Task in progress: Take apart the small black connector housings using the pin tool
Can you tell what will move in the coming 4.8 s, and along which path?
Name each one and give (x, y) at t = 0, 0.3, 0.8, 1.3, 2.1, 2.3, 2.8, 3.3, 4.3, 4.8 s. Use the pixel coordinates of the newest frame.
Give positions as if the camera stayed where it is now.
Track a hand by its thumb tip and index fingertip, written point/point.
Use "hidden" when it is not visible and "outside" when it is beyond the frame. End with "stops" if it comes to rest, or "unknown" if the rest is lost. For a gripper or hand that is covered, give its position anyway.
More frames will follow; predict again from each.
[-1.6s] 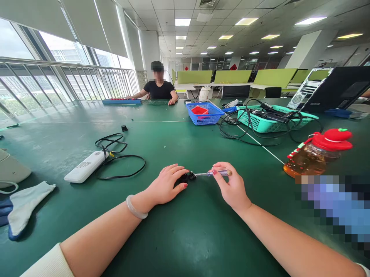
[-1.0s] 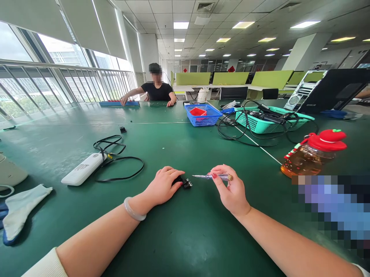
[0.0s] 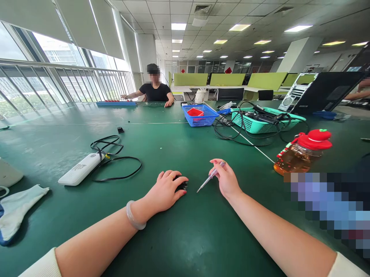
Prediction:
clear-handled pin tool screwdriver: (211, 176) (212, 178) (212, 178) (214, 182) (213, 184) stops
small black connector housing: (179, 185) (177, 183) (126, 191) hidden hidden hidden hidden hidden hidden hidden
small black connector insert with metal pins: (184, 185) (182, 185) (131, 191) (93, 182) (90, 186) (91, 190) hidden hidden hidden hidden
left hand: (186, 191)/(188, 181) (180, 187)/(184, 183) (129, 194)/(134, 189) (95, 184)/(98, 177) (94, 189)/(91, 181) (95, 193)/(96, 184) (90, 195)/(97, 186) (91, 196)/(99, 189) (86, 202)/(91, 192) (104, 201)/(111, 191)

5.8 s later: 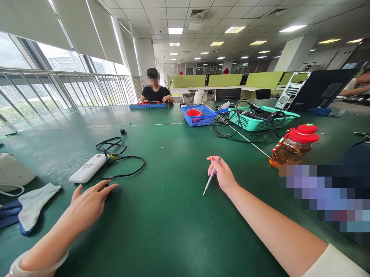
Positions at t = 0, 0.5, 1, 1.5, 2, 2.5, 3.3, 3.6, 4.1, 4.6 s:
clear-handled pin tool screwdriver: (210, 178) (211, 178) (210, 178) (209, 180) (200, 207) (201, 198) (193, 194) (190, 196) stops
small black connector housing: hidden hidden (106, 190) (102, 192) (163, 191) (185, 176) (181, 176) stops
left hand: (103, 195)/(117, 184) (107, 193)/(115, 183) (106, 191)/(112, 184) (107, 189)/(108, 184) (163, 195)/(169, 186) (185, 179)/(190, 170) (183, 182)/(186, 171) stops
right hand: (212, 156)/(208, 160) (211, 156)/(207, 160) (211, 157)/(207, 160) (210, 159)/(206, 161) (189, 203)/(201, 209) (192, 201)/(192, 200) (187, 196)/(189, 198) (188, 197)/(186, 199) (191, 198)/(189, 201) (193, 200)/(191, 204)

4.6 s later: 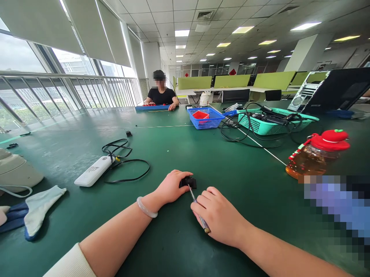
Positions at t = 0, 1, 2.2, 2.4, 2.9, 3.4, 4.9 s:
clear-handled pin tool screwdriver: (198, 207) (202, 197) (211, 182) (208, 185) (211, 186) (208, 195) (215, 172)
left hand: (188, 188)/(193, 176) (188, 187)/(192, 174) (190, 187)/(192, 178) (190, 187)/(192, 177) (191, 189)/(192, 177) (191, 190)/(193, 177) (177, 174)/(183, 169)
right hand: (202, 210)/(200, 216) (201, 197)/(199, 201) (207, 179)/(205, 185) (204, 182)/(202, 187) (208, 183)/(206, 191) (206, 193)/(204, 199) (213, 174)/(209, 171)

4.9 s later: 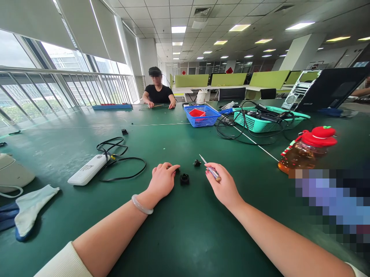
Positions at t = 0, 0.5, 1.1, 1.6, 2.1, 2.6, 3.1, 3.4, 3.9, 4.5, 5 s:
clear-handled pin tool screwdriver: (210, 168) (209, 170) (204, 173) (208, 174) (207, 175) (209, 169) stops
small black connector housing: (184, 179) (183, 178) (178, 175) (179, 175) (176, 173) (176, 184) (100, 201) (87, 194) hidden hidden hidden
small black connector insert with metal pins: (197, 163) (197, 163) (187, 170) (188, 174) (185, 177) (181, 182) (108, 198) (94, 190) (89, 196) hidden hidden
left hand: (173, 171)/(179, 166) (186, 180)/(188, 172) (183, 179)/(183, 168) (182, 178)/(186, 169) (177, 172)/(182, 167) (183, 186)/(185, 181) (114, 200)/(115, 193) (98, 190)/(99, 183) (83, 187)/(90, 184) (85, 195)/(95, 190) (86, 189)/(93, 183)
right hand: (208, 171)/(204, 167) (206, 171)/(202, 168) (203, 174)/(198, 172) (209, 171)/(204, 176) (206, 171)/(201, 177) (212, 166)/(206, 170) (209, 168)/(204, 172) stops

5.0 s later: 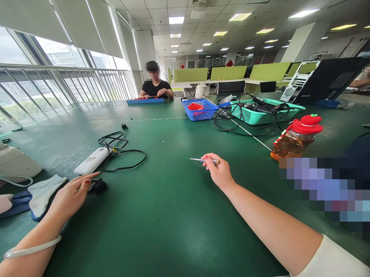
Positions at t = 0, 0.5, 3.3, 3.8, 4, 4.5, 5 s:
clear-handled pin tool screwdriver: (205, 160) (204, 161) (191, 175) (191, 175) (191, 175) (190, 173) (197, 158)
small black connector housing: (100, 187) (100, 187) (100, 185) (102, 188) (101, 187) (165, 178) (181, 164)
left hand: (90, 177)/(97, 173) (95, 186)/(95, 179) (105, 185)/(105, 170) (107, 188)/(107, 171) (107, 187)/(106, 172) (167, 182)/(172, 168) (186, 168)/(188, 155)

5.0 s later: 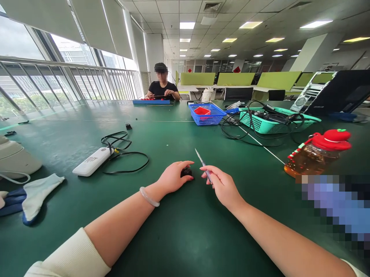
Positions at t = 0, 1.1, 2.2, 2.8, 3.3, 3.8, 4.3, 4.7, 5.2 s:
clear-handled pin tool screwdriver: (203, 166) (201, 200) (196, 194) (204, 186) (204, 185) (194, 189) (198, 199) stops
left hand: (192, 177)/(194, 163) (191, 181)/(192, 171) stops
right hand: (210, 173)/(199, 171) (196, 203)/(195, 205) (194, 202)/(191, 201) (206, 201)/(195, 205) (202, 201)/(194, 205) (187, 212)/(191, 201) (189, 210)/(200, 211) (188, 208)/(200, 210) (188, 206)/(198, 208)

